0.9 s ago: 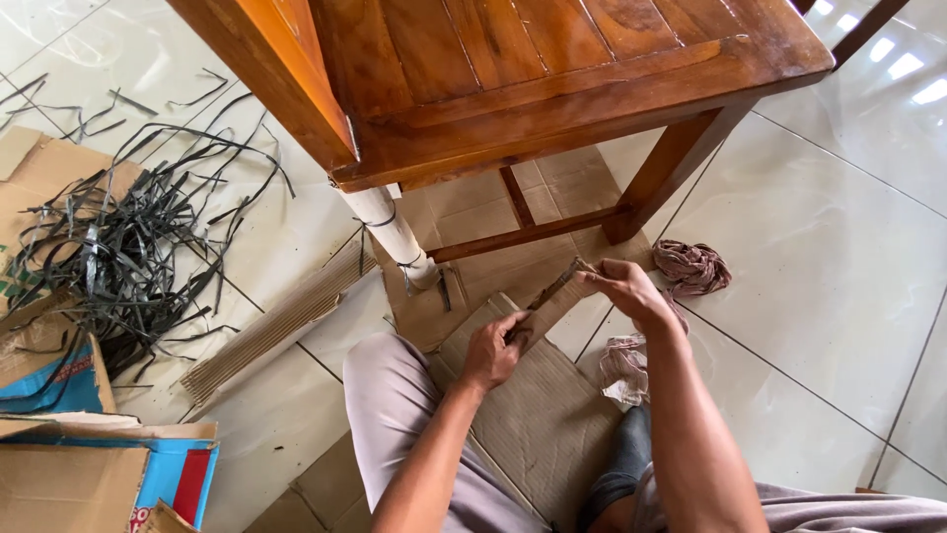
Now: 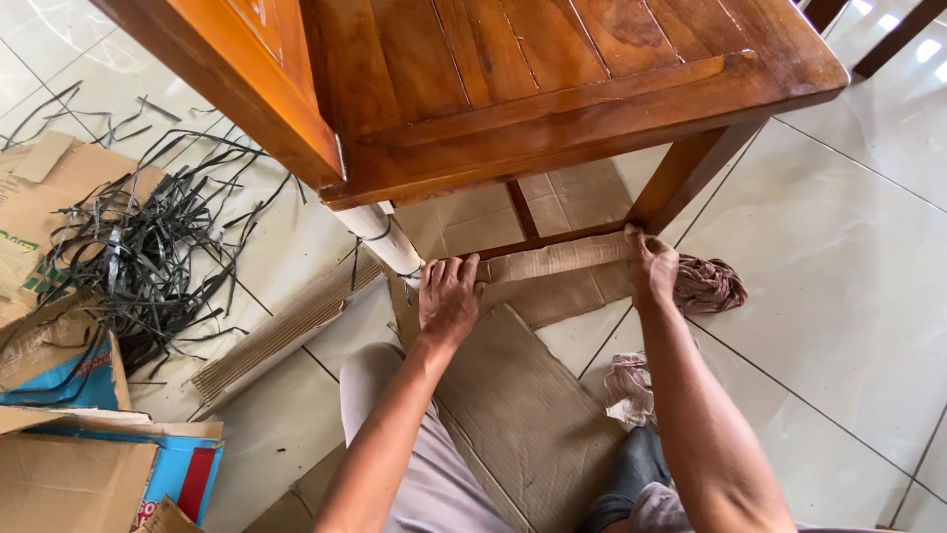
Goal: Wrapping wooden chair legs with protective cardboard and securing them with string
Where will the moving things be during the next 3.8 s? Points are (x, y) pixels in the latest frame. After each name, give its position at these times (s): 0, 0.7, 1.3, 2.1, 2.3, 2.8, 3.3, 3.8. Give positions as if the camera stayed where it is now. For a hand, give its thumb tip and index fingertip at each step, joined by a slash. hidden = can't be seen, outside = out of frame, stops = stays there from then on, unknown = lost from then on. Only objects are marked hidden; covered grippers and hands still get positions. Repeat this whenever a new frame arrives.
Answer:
folded brown cardboard strip: (539, 261) (546, 263) (545, 241) (551, 242) (550, 244) (544, 250) stops
left hand: (483, 285)/(476, 255) (485, 285)/(474, 267) (481, 260)/(472, 238) (491, 273)/(490, 250) (491, 269)/(488, 254) (490, 270)/(488, 253) (489, 269)/(486, 263) (487, 260)/(484, 262)
right hand: (632, 227)/(631, 242) (637, 231)/(630, 241) (618, 232)/(647, 229) (617, 249)/(644, 229) (561, 287)/(589, 223) (574, 266)/(562, 236) (577, 259)/(557, 245) (569, 256)/(567, 250)

